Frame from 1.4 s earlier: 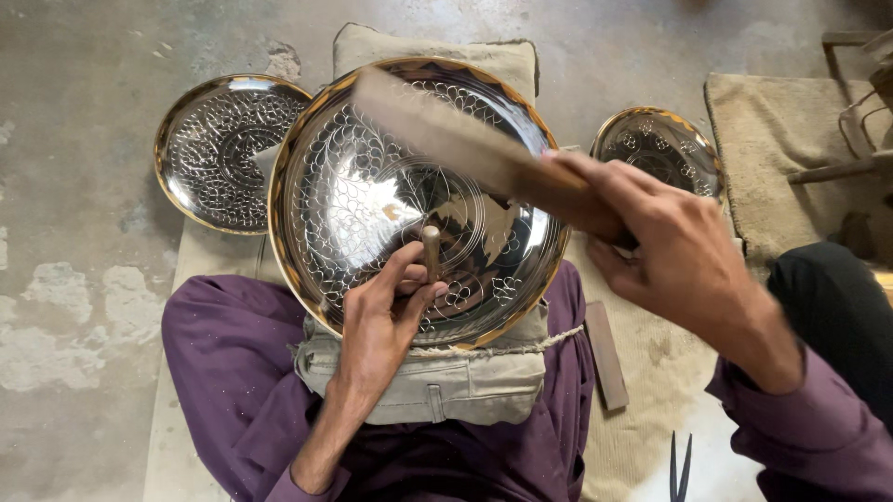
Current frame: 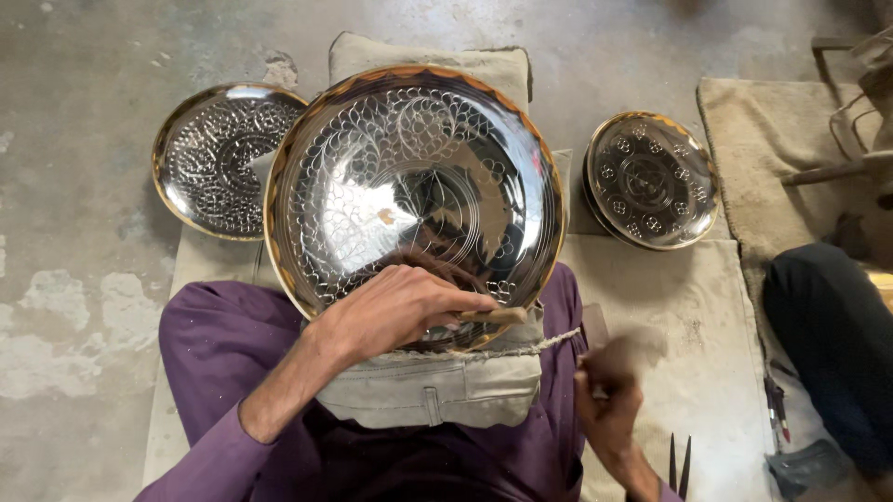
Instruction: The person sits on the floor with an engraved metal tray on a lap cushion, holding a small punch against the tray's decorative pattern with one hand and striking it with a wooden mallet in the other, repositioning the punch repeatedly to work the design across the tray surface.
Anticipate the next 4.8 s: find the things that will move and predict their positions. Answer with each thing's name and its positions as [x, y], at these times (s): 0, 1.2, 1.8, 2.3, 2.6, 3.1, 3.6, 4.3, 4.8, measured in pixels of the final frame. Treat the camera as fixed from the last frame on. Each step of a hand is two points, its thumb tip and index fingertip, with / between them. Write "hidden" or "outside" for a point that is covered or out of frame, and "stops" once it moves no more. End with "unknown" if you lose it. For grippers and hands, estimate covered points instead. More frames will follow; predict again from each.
wooden mallet: [622, 363] [569, 276] [581, 183] [547, 218] [573, 204] [612, 249] [581, 341] [616, 273] [573, 201]
small metal punch: [491, 317] [468, 274] [433, 260] [440, 258] [443, 261] [468, 279] [490, 319] [468, 277] [442, 261]
left hand: [452, 329]/[491, 304] [448, 300]/[470, 253] [429, 290]/[433, 247] [441, 299]/[438, 252] [439, 300]/[439, 252] [453, 313]/[472, 269] [445, 317]/[493, 303] [449, 309]/[469, 262] [438, 301]/[440, 255]
right hand: [584, 362]/[605, 335] [598, 301]/[597, 258] [596, 258]/[586, 194] [610, 268]/[588, 200] [612, 274]/[604, 198] [597, 299]/[603, 247] [584, 356]/[595, 338] [616, 315]/[635, 264] [605, 269]/[592, 206]

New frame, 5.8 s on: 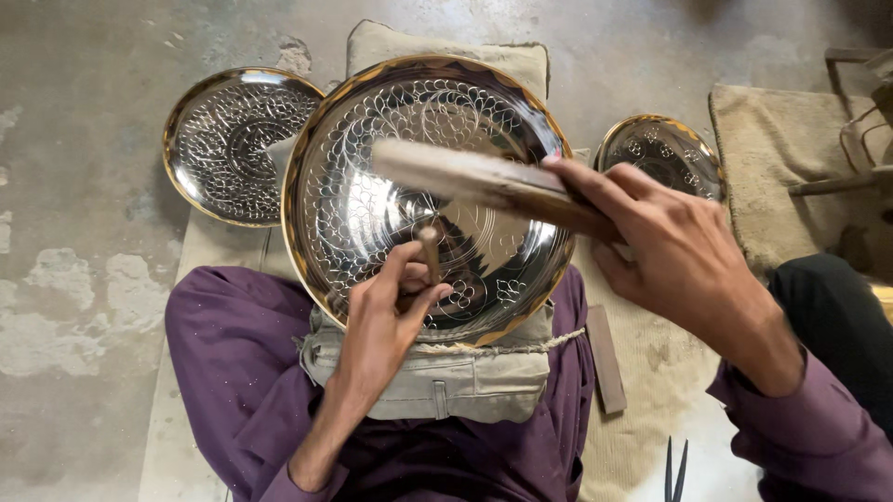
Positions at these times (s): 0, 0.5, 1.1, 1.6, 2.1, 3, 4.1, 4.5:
wooden mallet: [519, 192] [537, 184] [527, 171] [548, 197] [558, 211] [572, 325] [550, 209] [561, 207]
small metal punch: [431, 257] [436, 255] [435, 253] [441, 256] [458, 266] [502, 315] [441, 260] [428, 262]
left hand: [446, 288]/[434, 249] [442, 294]/[435, 249] [442, 290]/[435, 248] [447, 295]/[436, 249] [448, 301]/[456, 256] [462, 329]/[502, 300] [448, 299]/[436, 254] [440, 298]/[426, 258]
right hand: [594, 235]/[562, 163] [601, 242]/[582, 174] [585, 230]/[561, 163] [590, 234]/[569, 175] [598, 258]/[588, 197] [587, 358]/[609, 328] [608, 259]/[603, 189] [599, 221]/[564, 166]

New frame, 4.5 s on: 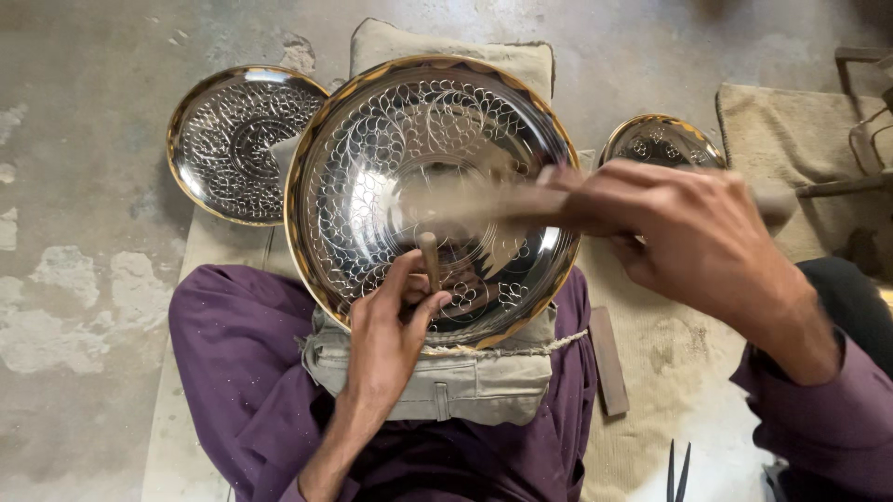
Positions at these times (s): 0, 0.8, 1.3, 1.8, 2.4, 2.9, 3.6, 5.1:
wooden mallet: [565, 208] [564, 208] [528, 178] [533, 180] [582, 278] [620, 362] [614, 300] [565, 246]
small metal punch: [431, 262] [420, 264] [420, 267] [436, 263] [482, 281] [512, 321] [473, 277] [442, 265]
left hand: [443, 298]/[429, 258] [441, 289]/[419, 265] [444, 295]/[419, 266] [447, 297]/[436, 259] [465, 308]/[486, 265] [473, 339]/[514, 313] [458, 312]/[474, 263] [446, 308]/[439, 267]
right hand: [603, 223]/[569, 167] [591, 210]/[534, 177] [592, 206]/[556, 152] [602, 223]/[570, 171] [628, 317]/[616, 254] [605, 372]/[623, 347] [632, 349]/[640, 287] [611, 275]/[584, 214]

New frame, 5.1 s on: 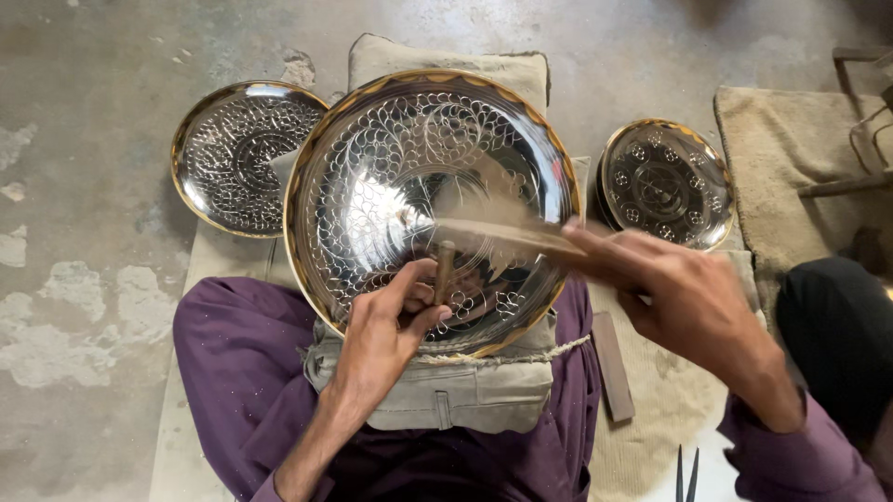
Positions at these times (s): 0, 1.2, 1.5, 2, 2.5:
wooden mallet: [565, 251] [597, 258] [644, 293] [581, 374] [618, 295]
small metal punch: [444, 272] [471, 283] [491, 300] [501, 347] [427, 274]
left hand: [448, 315]/[440, 274] [460, 320]/[470, 276] [473, 332]/[497, 286] [461, 356]/[497, 335] [443, 312]/[424, 275]
right hand: [612, 279]/[583, 219] [621, 308]/[616, 254] [607, 349]/[629, 301] [591, 395]/[604, 374] [631, 331]/[640, 275]

